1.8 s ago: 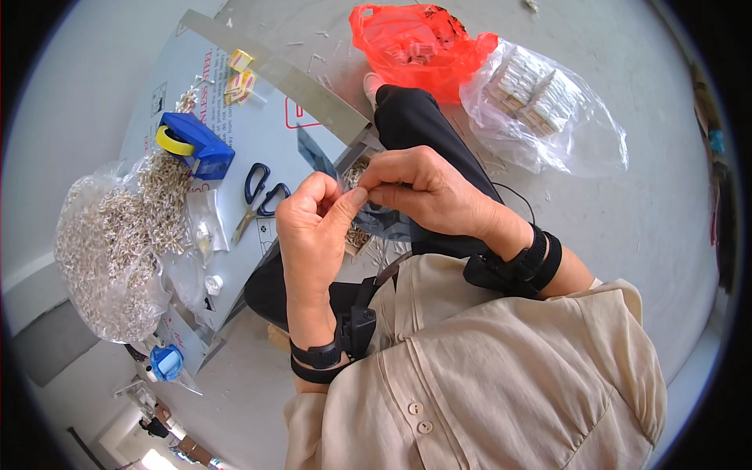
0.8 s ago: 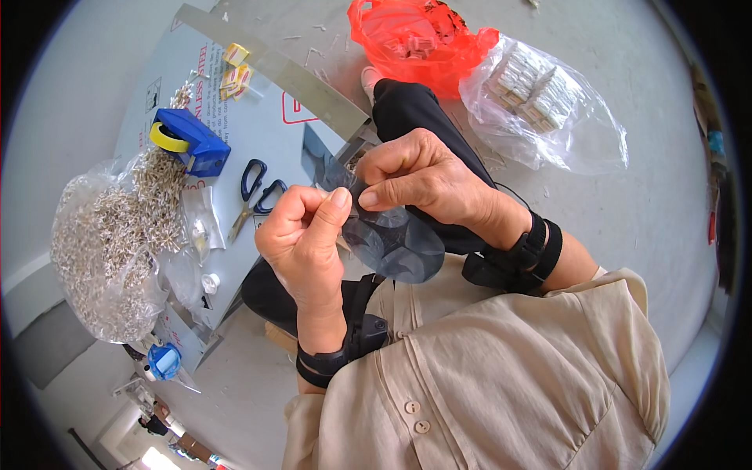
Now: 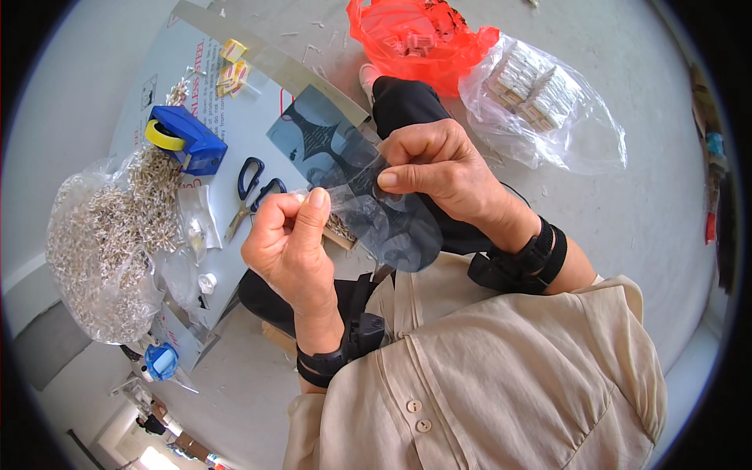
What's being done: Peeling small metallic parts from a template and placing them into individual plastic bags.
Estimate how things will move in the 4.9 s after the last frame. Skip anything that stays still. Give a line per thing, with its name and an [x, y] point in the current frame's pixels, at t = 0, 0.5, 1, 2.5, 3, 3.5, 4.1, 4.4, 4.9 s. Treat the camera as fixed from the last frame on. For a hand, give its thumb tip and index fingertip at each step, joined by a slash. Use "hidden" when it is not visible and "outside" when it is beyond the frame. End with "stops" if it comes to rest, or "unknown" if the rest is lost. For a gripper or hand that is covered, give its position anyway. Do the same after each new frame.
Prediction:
dark blue patterned template sheet: [356, 176] [351, 160] [381, 103] [322, 125] stops
strip of clear tape: [343, 200] [308, 199] [236, 204] [297, 170] [315, 196] [295, 208] [272, 221] hidden hidden
left hand: [319, 191]/[312, 212] [251, 201]/[253, 226] [219, 203]/[231, 216] [281, 167]/[296, 169] [307, 200]/[304, 205] [310, 218]/[302, 202] [278, 226]/[273, 229] [253, 246]/[250, 252] [222, 274]/[223, 276]
right hand: [382, 180]/[416, 185] [400, 146]/[426, 154] [416, 115]/[433, 127] [312, 143]/[323, 141] [324, 190]/[327, 192] [307, 207]/[310, 200] [276, 216]/[283, 222] [243, 236]/[260, 244] [215, 249]/[208, 238]

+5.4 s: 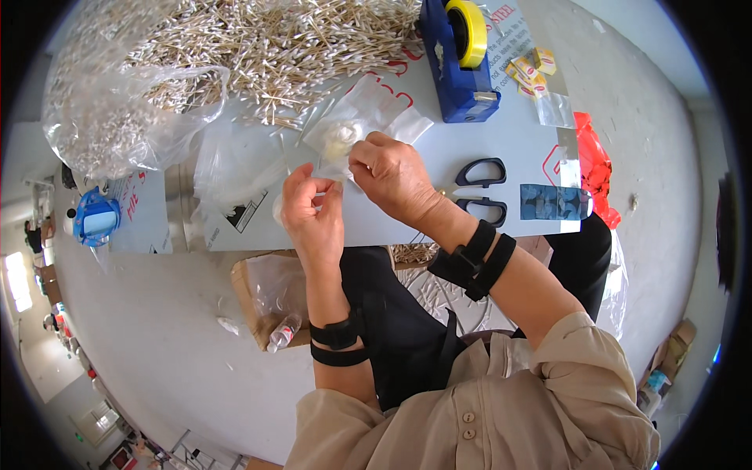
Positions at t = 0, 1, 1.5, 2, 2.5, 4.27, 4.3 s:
small clear zip bag of parts with barcode: [340, 140] [332, 163] [349, 176] [312, 121] [326, 116] [322, 114] [321, 112]
flat white packet: [382, 117] [371, 164] [362, 145] [379, 158] [396, 145] [383, 145] [379, 143]
left hand: [335, 184]/[330, 185] [326, 159]/[315, 180] [347, 175]/[339, 178] [292, 125]/[270, 108] [378, 148]/[375, 135] [373, 129]/[365, 120] [363, 134]/[355, 127]
right hand: [359, 168]/[363, 165] [353, 182]/[335, 156] [361, 177]/[363, 163] [432, 167]/[431, 164] [476, 251]/[475, 247] [548, 245]/[544, 246] [548, 245]/[544, 246]

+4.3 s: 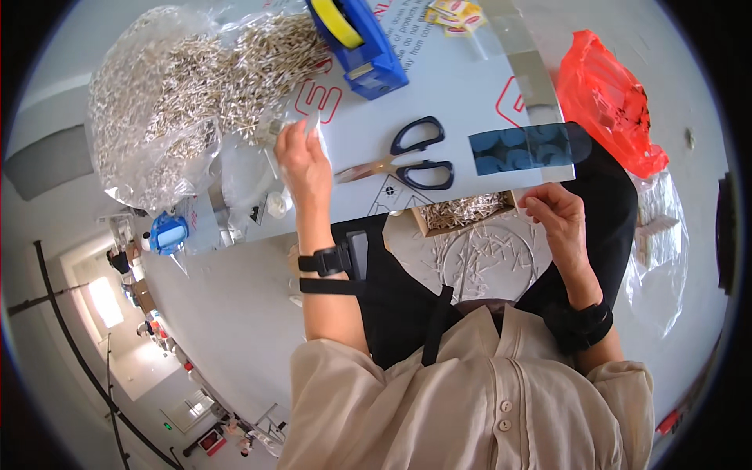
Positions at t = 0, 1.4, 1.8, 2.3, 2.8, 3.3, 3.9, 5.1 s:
small clear zip bag of parts with barcode: [275, 129] [288, 132] [284, 124] [339, 160] [373, 187] [393, 171] [396, 190] [414, 164]
flat white packet: [320, 139] [311, 156] stops
left hand: [309, 135]/[301, 131] [269, 123]/[264, 127] [266, 126]/[264, 127] [300, 164]/[301, 148] [329, 194]/[348, 181] [357, 184]/[353, 159] [385, 187]/[380, 170] [392, 175]/[392, 140]
right hand: [528, 200]/[523, 202] [401, 204]/[404, 206] [371, 190]/[378, 193] [371, 159]/[367, 149] [405, 163]/[403, 156] [423, 145]/[429, 152] [417, 155]/[423, 159] [448, 148]/[434, 128]

